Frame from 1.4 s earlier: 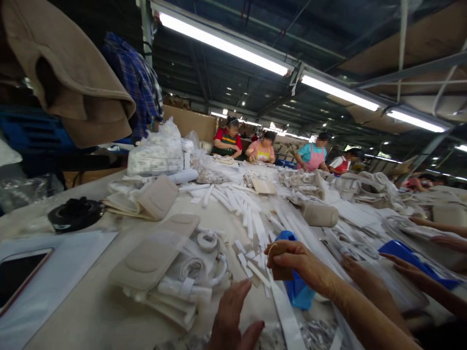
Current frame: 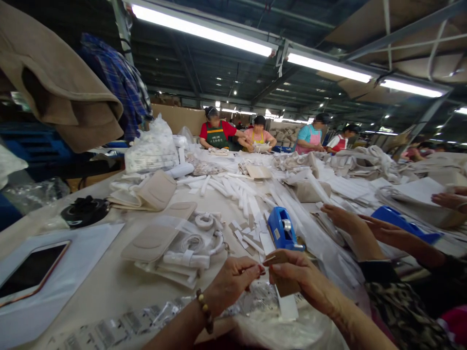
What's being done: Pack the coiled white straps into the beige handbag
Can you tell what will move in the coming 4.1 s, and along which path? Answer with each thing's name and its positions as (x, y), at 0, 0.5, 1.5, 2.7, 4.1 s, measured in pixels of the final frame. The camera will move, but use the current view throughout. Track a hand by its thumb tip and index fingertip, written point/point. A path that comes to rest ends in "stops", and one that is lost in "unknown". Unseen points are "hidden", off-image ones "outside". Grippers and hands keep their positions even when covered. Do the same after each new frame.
brown hang tag with string: (285, 278) (280, 281) (277, 281) (256, 289) (238, 310)
left hand: (263, 268)/(267, 282) (250, 257)/(247, 265) (247, 260)/(238, 264) (240, 274)/(230, 273) (236, 307)/(230, 304)
right hand: (271, 266)/(264, 265) (268, 272)/(260, 265) (268, 279)/(261, 273) (247, 288)/(245, 278) (237, 311)/(241, 321)

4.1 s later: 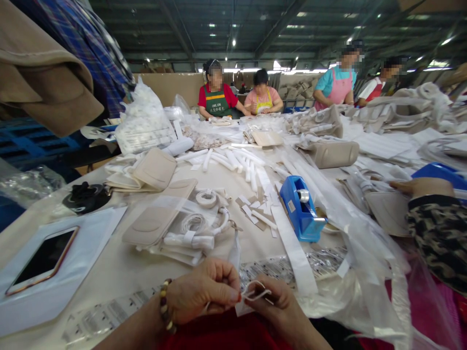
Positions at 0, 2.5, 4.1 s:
left hand: (242, 304)/(235, 297) (218, 221)/(222, 227) (227, 220)/(221, 222)
right hand: (246, 299)/(252, 306) (232, 240)/(236, 253) (214, 243)/(211, 234)

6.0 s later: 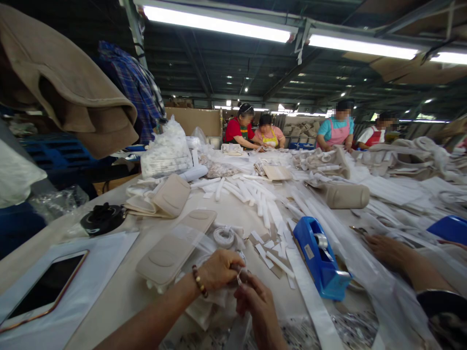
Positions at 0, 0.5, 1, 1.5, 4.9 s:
beige handbag with coiled white straps: (184, 259) (184, 256) (185, 260) (187, 257) (200, 274)
left hand: (235, 275)/(246, 270) (236, 276)/(248, 257) (236, 273)/(231, 273) (228, 271)/(224, 275) (181, 275)/(182, 274)
right hand: (241, 275)/(235, 279) (247, 273)/(244, 278) (245, 283)/(247, 295) (241, 284)/(241, 298) (247, 268)/(249, 267)

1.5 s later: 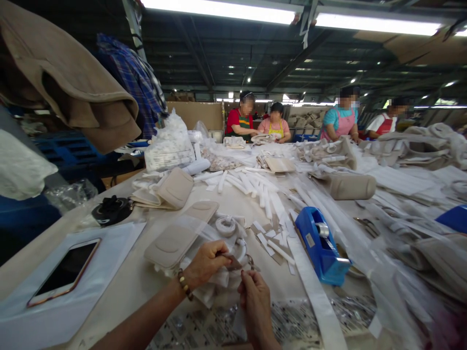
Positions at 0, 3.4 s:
beige handbag with coiled white straps: (190, 245) (204, 261)
left hand: (229, 258)/(225, 261) (185, 262)/(186, 261)
right hand: (242, 270)/(242, 282) (248, 256)/(251, 256)

